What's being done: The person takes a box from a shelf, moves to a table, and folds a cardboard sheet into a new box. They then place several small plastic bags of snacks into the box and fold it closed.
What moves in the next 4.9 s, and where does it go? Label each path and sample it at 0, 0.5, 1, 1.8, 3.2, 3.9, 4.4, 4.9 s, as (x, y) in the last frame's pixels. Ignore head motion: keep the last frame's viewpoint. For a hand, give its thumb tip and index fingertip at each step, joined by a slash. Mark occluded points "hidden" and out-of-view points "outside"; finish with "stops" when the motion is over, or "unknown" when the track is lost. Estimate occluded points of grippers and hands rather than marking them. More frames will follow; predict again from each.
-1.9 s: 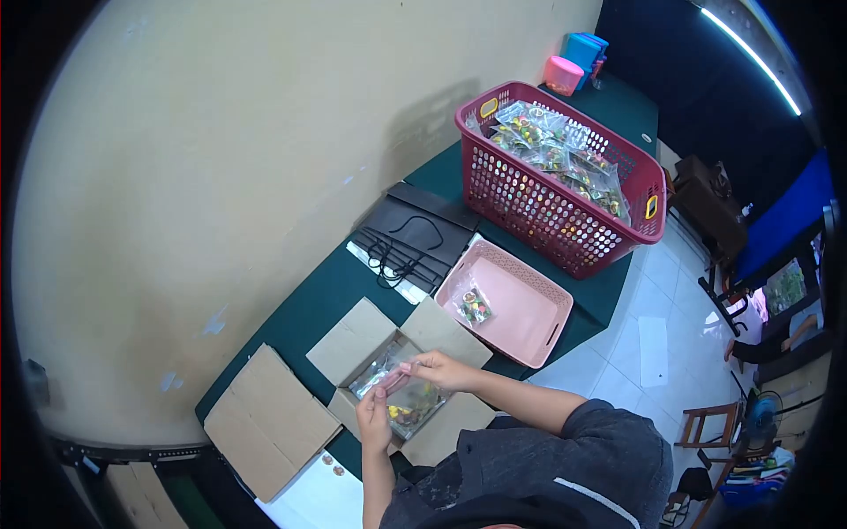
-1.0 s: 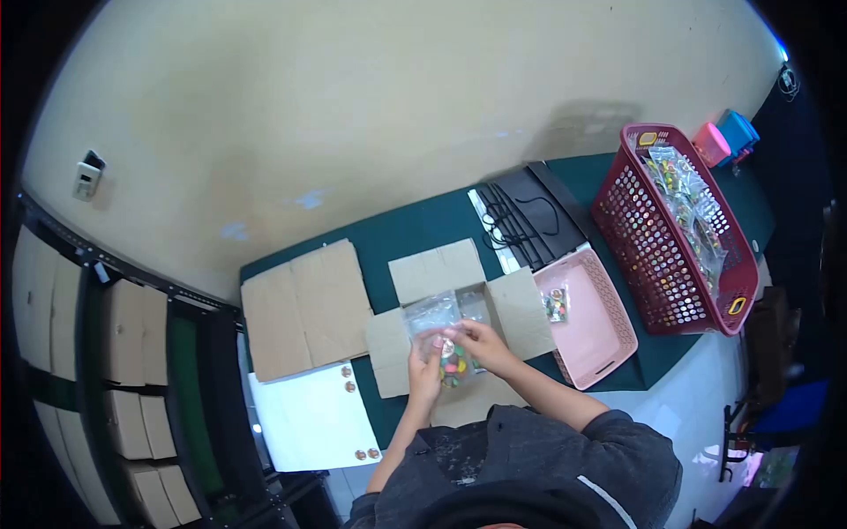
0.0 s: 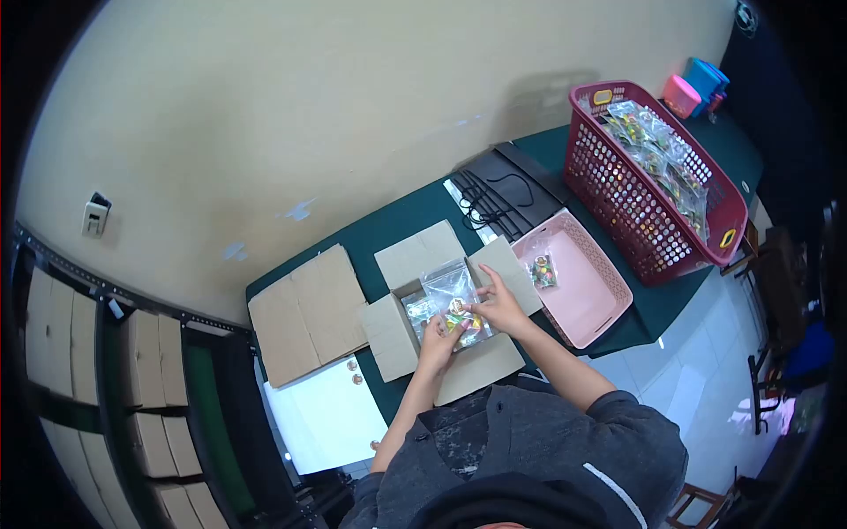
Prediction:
clear zip bag of colorful snacks: (541, 268) (541, 268) (549, 265) (538, 241) (445, 305) (452, 293) (506, 223) (436, 313)
left hand: (468, 324)/(458, 308) (468, 331)/(457, 310) (461, 334)/(448, 315) (470, 333)/(463, 316) (461, 328)/(461, 318) (427, 315)/(452, 300) (403, 328)/(444, 301) (430, 316)/(438, 310)
right hand: (466, 309)/(483, 264) (544, 251)/(551, 236) (541, 273)/(562, 256) (536, 258)/(545, 245) (471, 320)/(471, 306) (491, 284)/(487, 294) (502, 276)/(488, 285) (465, 312)/(472, 304)

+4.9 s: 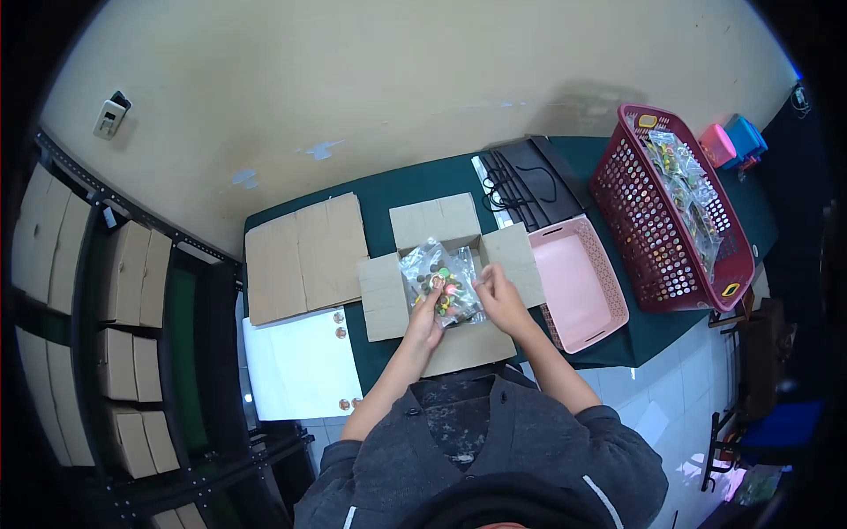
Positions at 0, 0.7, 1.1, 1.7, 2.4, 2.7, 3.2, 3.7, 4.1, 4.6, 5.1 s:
clear zip bag of colorful snacks: (441, 282) (462, 286) (464, 290) (463, 286) (462, 321) (474, 300) (470, 295) (465, 310) (461, 277) (488, 267) (503, 269)
left hand: (435, 283)/(443, 280) (445, 284)/(455, 286) (446, 287)/(453, 288) (456, 287)/(456, 279) (458, 292)/(460, 290) (425, 277)/(430, 263) (465, 296)/(461, 275) (440, 288)/(457, 279) (472, 298)/(445, 257) (453, 284)/(452, 267) unknown
right hand: (472, 287)/(479, 281) (465, 285)/(460, 282) (471, 282)/(462, 279) (467, 289)/(465, 274) (478, 289)/(467, 290) (510, 263)/(489, 257) (473, 269)/(475, 253) (485, 275)/(471, 280) (476, 277)/(461, 266) (504, 269)/(510, 243) (510, 267)/(504, 252)

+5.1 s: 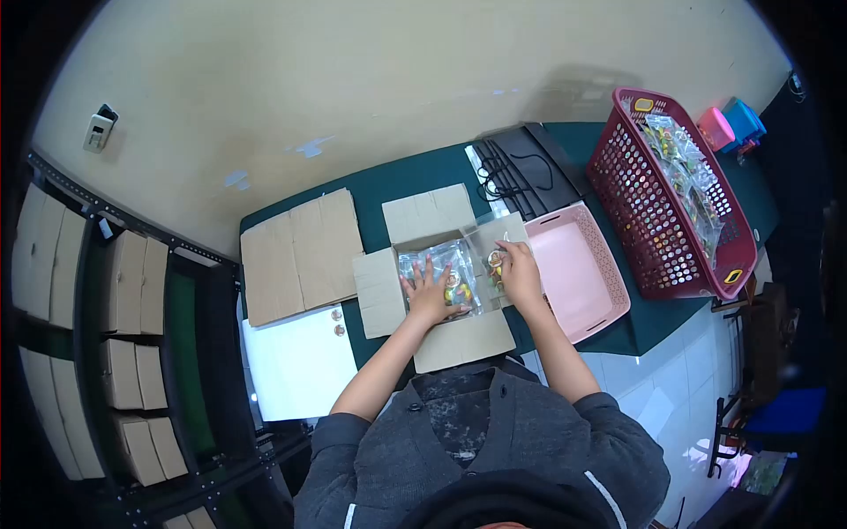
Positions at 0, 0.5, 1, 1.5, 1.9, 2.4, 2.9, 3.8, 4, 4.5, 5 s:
clear zip bag of colorful snacks: (499, 261) (477, 263) (469, 273) (479, 267) (460, 277) (462, 276) (464, 279) hidden hidden hidden hidden
small cardboard box: (441, 276) (441, 276) (441, 276) (441, 276) (441, 276) (441, 276) (442, 283) (439, 283) (423, 300) (428, 309) (428, 311)
right hand: (506, 258)/(500, 243) (474, 277)/(471, 257) (457, 296)/(451, 273) (484, 294)/(473, 274) (462, 307)/(450, 283) (460, 306)/(454, 287) (530, 254)/(532, 234) (466, 307)/(466, 291) (445, 345)/(445, 338) (458, 330)/(450, 318) (459, 331)/(451, 319)

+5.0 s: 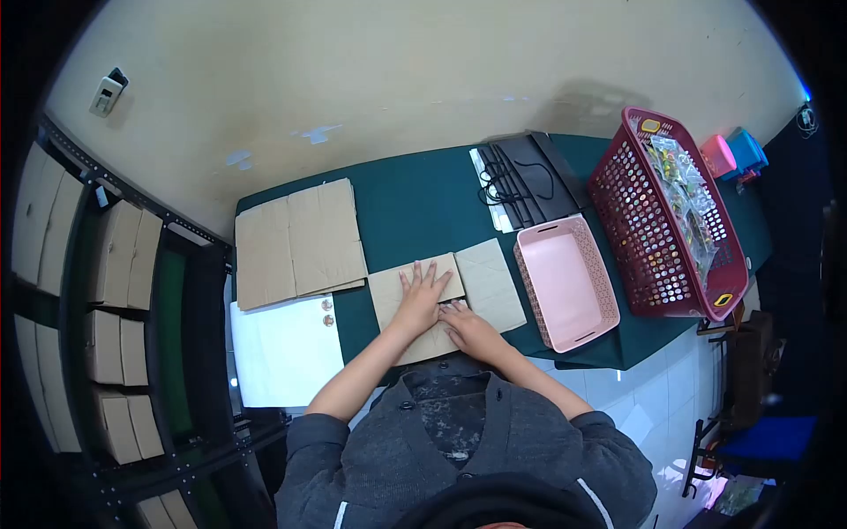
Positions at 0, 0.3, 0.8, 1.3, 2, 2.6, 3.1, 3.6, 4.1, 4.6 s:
left hand: (438, 307)/(452, 273) (436, 302)/(438, 265) (439, 290)/(435, 256) (434, 272)/(433, 252) (434, 276)/(434, 258) (440, 287)/(440, 265) (445, 309)/(436, 270) (423, 317)/(414, 305) (424, 315)/(432, 295) (402, 304)/(364, 280)
right hand: (450, 331)/(443, 318) (484, 296)/(483, 282) (483, 273)/(478, 252) (477, 294)/(463, 272) (446, 285)/(439, 277) (430, 311)/(438, 280) (441, 311)/(443, 286) (457, 311)/(450, 299) (438, 290)/(451, 269) (433, 291)/(444, 265)

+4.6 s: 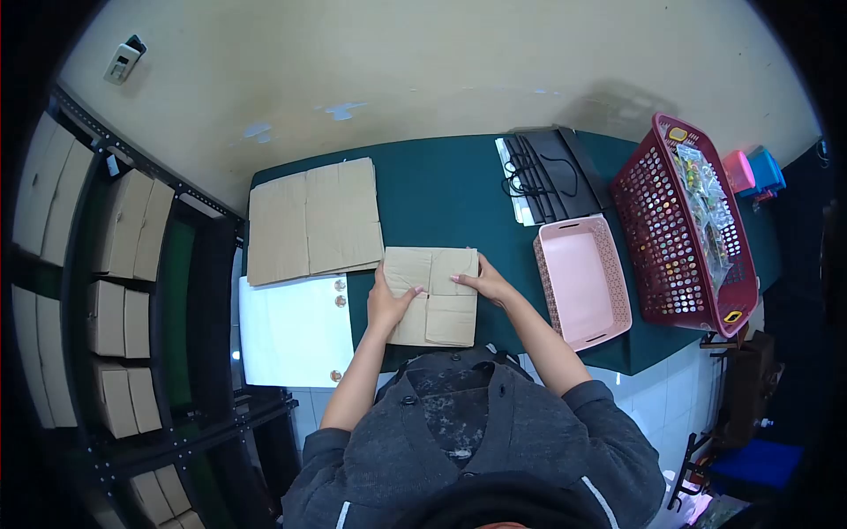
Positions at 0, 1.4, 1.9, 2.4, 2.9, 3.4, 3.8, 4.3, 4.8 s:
small round sticker: (340, 300) (340, 300) (340, 300) (347, 297) (356, 293) (368, 287) (415, 282) (440, 293) (431, 297)
left hand: (420, 290)/(382, 263) (339, 309)/(335, 304) (343, 307)/(341, 304) unknown
right hand: (452, 279)/(464, 254) (462, 262)/(467, 235) (362, 302)/(349, 290) (344, 318)/(342, 313) (339, 300)/(341, 294) (383, 286)/(381, 281) (434, 283)/(429, 265) (452, 293)/(447, 293) (462, 304)/(455, 300)

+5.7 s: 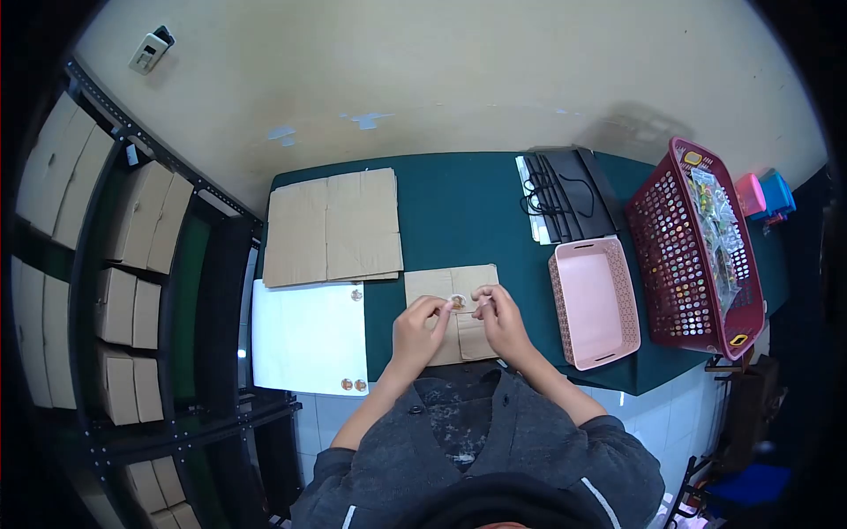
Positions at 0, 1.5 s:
left hand: (454, 310)/(449, 310) (452, 317)/(437, 296)
right hand: (478, 302)/(478, 297) (458, 315)/(467, 314)

